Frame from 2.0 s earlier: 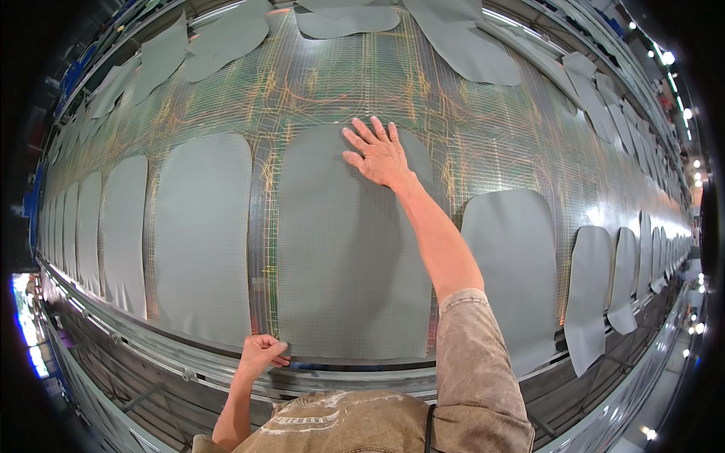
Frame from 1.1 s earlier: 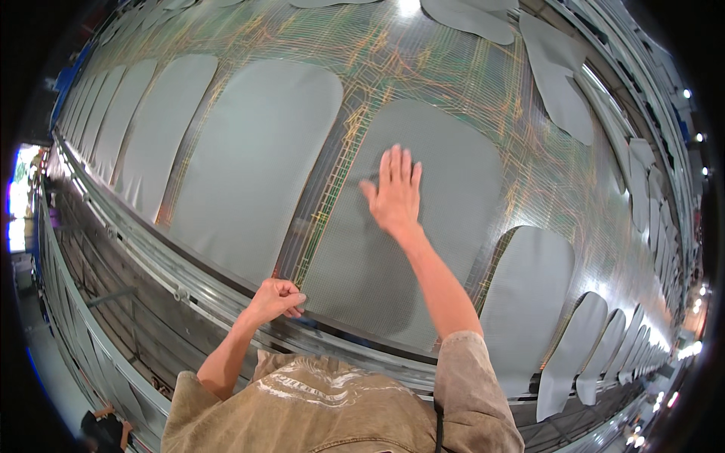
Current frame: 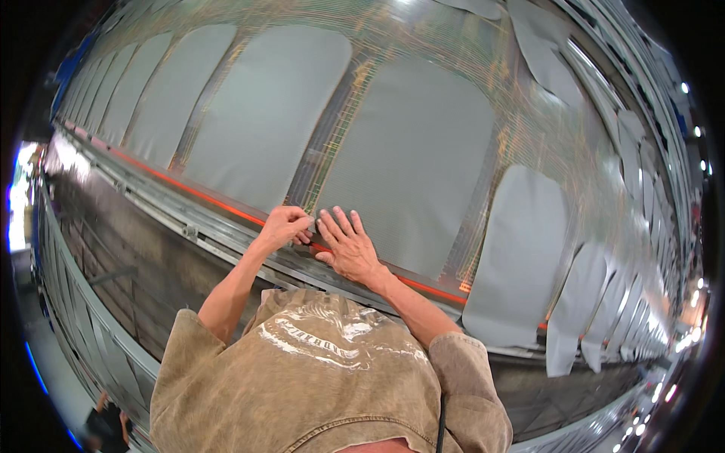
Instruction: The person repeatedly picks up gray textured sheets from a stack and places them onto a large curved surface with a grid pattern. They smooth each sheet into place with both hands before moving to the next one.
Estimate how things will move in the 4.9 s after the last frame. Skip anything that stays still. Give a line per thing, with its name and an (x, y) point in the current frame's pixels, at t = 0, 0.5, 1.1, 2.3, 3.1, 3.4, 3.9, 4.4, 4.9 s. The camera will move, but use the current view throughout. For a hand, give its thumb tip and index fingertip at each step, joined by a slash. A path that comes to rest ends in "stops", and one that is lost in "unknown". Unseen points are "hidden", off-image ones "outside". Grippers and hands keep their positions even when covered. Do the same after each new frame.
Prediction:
left hand: (311, 219)/(308, 225) (393, 186)/(403, 153) (397, 146)/(393, 114) (360, 276)/(387, 248) (453, 191)/(460, 160) (429, 250)/(438, 217) (428, 218)/(417, 186) (418, 270)/(402, 232) (395, 169)/(378, 139)
right hand: (317, 256)/(321, 221) (388, 196)/(425, 187) (370, 278)/(416, 273) (408, 290)/(427, 287) (394, 293)/(415, 285) (389, 311)/(401, 298) (397, 317)/(404, 305) (403, 314)/(411, 303) (407, 314)/(412, 304)

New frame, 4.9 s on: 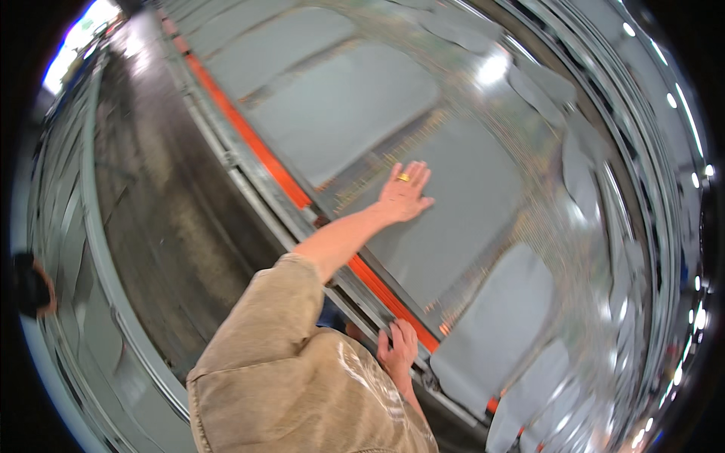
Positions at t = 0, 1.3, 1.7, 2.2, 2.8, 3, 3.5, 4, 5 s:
gray textured sheet: (498, 323) (498, 323) (492, 327) (504, 336) (539, 343) (608, 260) (565, 292) (514, 296) (506, 295)
left hand: (432, 206)/(429, 175) (434, 363)/(410, 359) (430, 361)/(423, 361) (447, 364)/(442, 368) (515, 307)/(517, 298) (644, 241)/(640, 240) (534, 270)/(535, 268) (450, 298)/(442, 302) (428, 305)/(421, 306)
right hand: (383, 333)/(393, 326) (479, 403)/(483, 402) (471, 400)/(476, 401) (498, 399)/(497, 407) (583, 398)/(579, 402) (656, 354)/(655, 345) (585, 366)/(583, 369) (502, 367)/(497, 370) (488, 373)/(483, 375)

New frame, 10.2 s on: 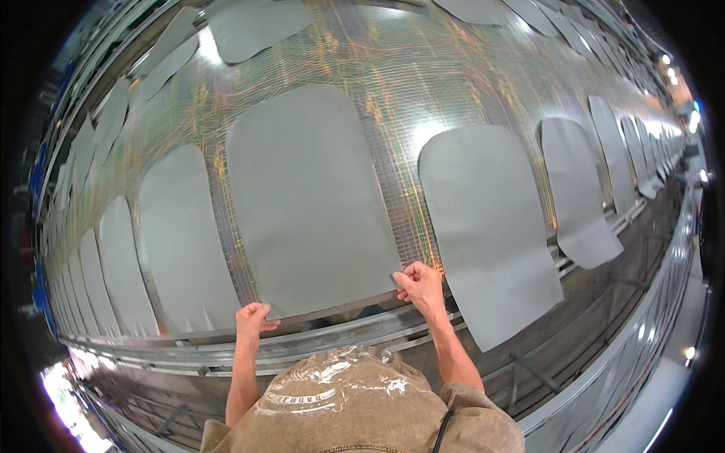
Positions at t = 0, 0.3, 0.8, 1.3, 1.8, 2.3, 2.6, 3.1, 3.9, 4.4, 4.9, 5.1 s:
gray textured sheet: (308, 199) (309, 199) (316, 210) (317, 210) (318, 211) (317, 212) (317, 212) (315, 199) (314, 198) (308, 197) stops
left hand: (267, 304)/(267, 311) (270, 304)/(271, 311) (274, 302)/(276, 306) (278, 305)/(277, 311) (278, 307)/(277, 313) (277, 309)/(277, 314) (277, 310)/(277, 316) (276, 311)/(275, 316) (277, 313)/(274, 318) (309, 228)/(297, 194) (277, 127)/(260, 110) (285, 162)/(270, 139)
right hand: (397, 274)/(402, 279) (400, 271)/(405, 278) (405, 268)/(412, 273) (406, 269)/(411, 273) (407, 270)/(413, 275) (408, 270)/(413, 276) (407, 273)/(412, 279) (406, 274)/(411, 280) (410, 271)/(417, 276) (296, 196)/(290, 167) (306, 117)/(328, 93) (298, 163)/(320, 134)

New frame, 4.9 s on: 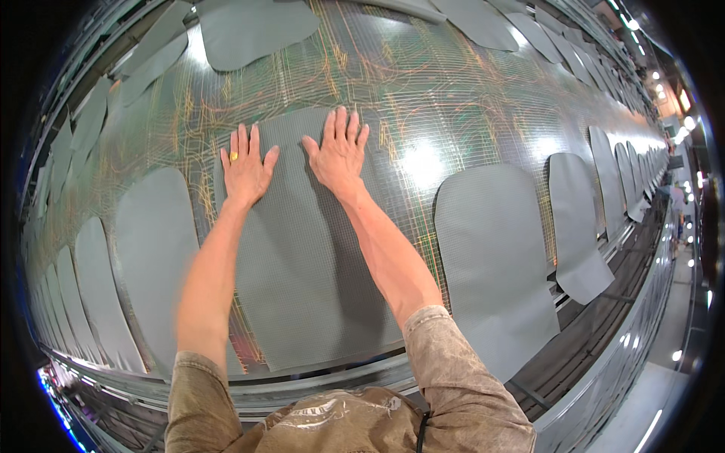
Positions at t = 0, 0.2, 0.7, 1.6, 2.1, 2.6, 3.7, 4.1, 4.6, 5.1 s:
gray textured sheet: (494, 260) (494, 260) (494, 260) (494, 260) (494, 260) (494, 260) (494, 260) (494, 260) (494, 270) (527, 286)
left hand: (272, 152)/(252, 129) (281, 193)/(264, 166) (283, 201)/(265, 169) (323, 251)/(312, 216) (330, 316)/(326, 284) (351, 313)/(351, 271) (392, 350)/(408, 320) (416, 356)/(406, 356) (460, 354)/(456, 356) (468, 346)/(470, 342)
right hand: (306, 142)/(333, 115) (298, 197)/(323, 165) (298, 169)/(315, 136) (328, 270)/(361, 239) (360, 313)/(391, 285) (397, 360)/(415, 341) (399, 359)/(413, 345) (538, 343)/(548, 332) (535, 306)/(529, 309) (588, 300)/(580, 306)

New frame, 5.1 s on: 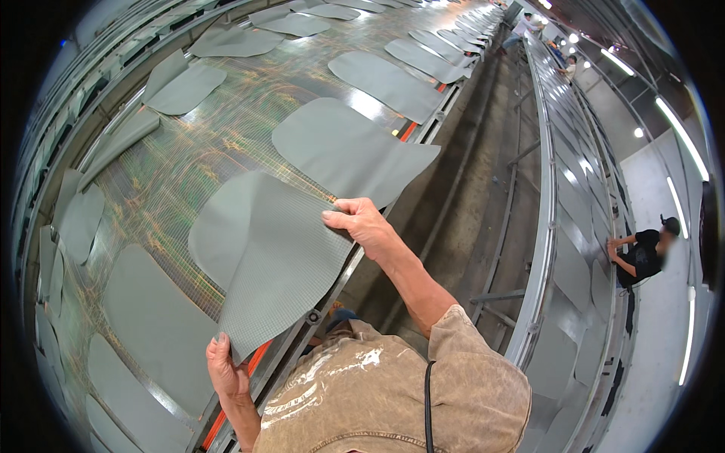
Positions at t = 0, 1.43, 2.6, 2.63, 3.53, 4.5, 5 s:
gray textured sheet: (270, 255) (121, 139) (226, 230) (226, 231) (228, 232) (219, 223) (187, 194)
right hand: (321, 216)/(324, 226) outside (298, 223)/(301, 226) (299, 224)/(302, 227) (311, 227)/(316, 230) (284, 202)/(290, 204) (227, 121)/(229, 127)

